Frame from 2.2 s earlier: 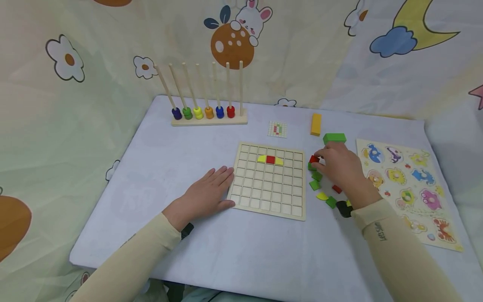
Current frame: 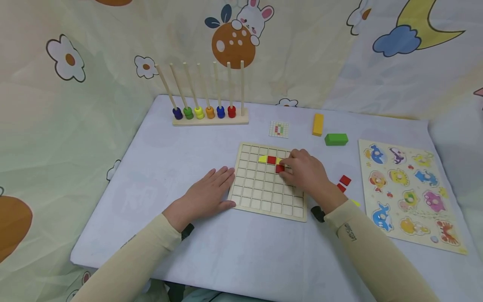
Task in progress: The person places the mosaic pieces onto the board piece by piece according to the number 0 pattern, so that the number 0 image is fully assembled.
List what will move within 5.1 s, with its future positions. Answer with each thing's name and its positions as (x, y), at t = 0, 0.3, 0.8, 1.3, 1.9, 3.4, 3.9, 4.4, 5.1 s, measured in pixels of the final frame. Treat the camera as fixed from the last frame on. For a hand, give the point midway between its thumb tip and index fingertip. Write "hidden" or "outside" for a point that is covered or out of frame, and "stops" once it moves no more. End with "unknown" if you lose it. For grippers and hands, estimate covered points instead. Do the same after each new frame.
right hand: (283, 171) (284, 173) (289, 170) (307, 168) (328, 169) (350, 181) (351, 184) (350, 184) (350, 180)

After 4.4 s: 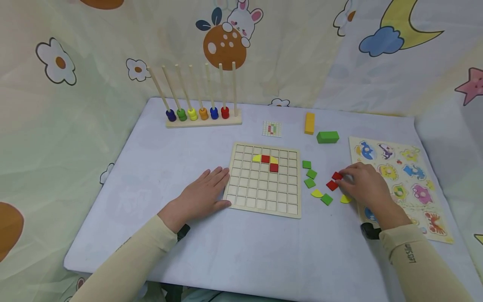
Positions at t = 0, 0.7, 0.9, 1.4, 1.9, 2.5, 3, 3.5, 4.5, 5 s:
red square mosaic tile: (337, 176) (337, 173) (334, 171) (317, 165) (296, 166) (278, 173) (274, 175) stops
right hand: (342, 180) (341, 176) (338, 174) (321, 169) (299, 169) (281, 175) (277, 178) stops

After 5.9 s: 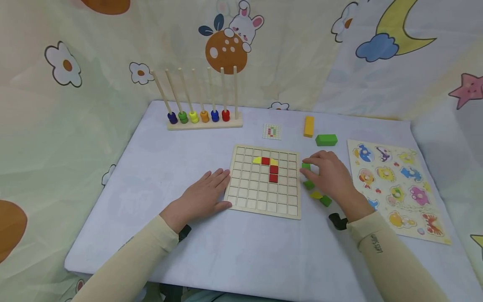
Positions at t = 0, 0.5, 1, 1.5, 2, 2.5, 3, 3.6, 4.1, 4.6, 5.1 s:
red square mosaic tile: (331, 187) (331, 187) (331, 187) (331, 187) (331, 186) (331, 185) (331, 185) (328, 178) (305, 174) (285, 176) (275, 182)
right hand: (305, 167) (320, 166) (329, 173) (334, 181) (334, 188) (335, 191) (335, 190) (332, 182) (308, 177) (288, 180) (278, 186)

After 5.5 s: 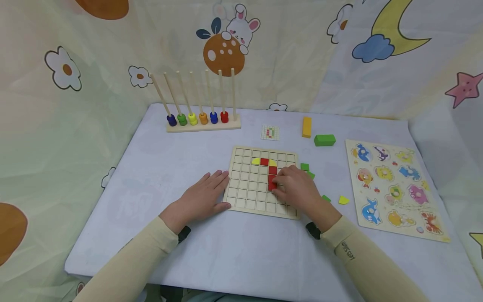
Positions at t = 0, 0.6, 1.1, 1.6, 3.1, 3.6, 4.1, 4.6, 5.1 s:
right hand: (275, 189) (274, 189) (275, 189) (275, 189) (320, 180) (327, 187) (340, 195) (344, 202) (346, 204)

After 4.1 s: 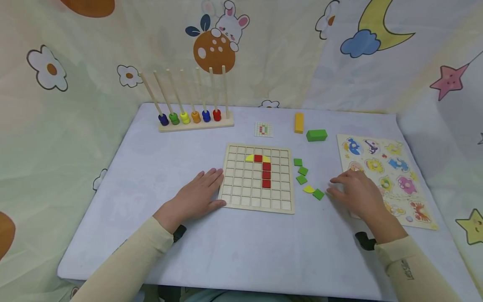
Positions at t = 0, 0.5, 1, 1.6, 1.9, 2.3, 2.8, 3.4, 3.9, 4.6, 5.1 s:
yellow quarter-circle mosaic tile: (336, 193) (336, 193) (336, 193) (334, 193) (333, 192) (331, 190) (309, 179) (284, 181) (273, 187) (266, 193) (265, 192)
right hand: (332, 189) (337, 195) (338, 197) (337, 195) (335, 195) (334, 192) (312, 182) (285, 183) (275, 191) (267, 195) (266, 194)

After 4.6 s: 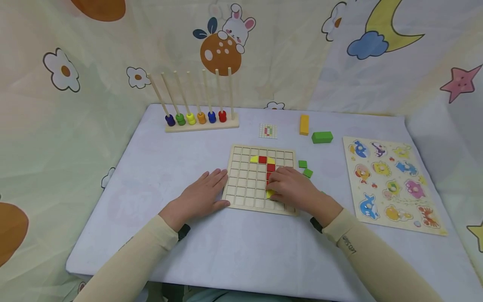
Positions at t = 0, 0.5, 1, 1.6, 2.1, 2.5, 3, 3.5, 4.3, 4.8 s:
right hand: (271, 196) (270, 196) (270, 196) (271, 195) (279, 184) (290, 174) (305, 170) (321, 175) (329, 194) (327, 200)

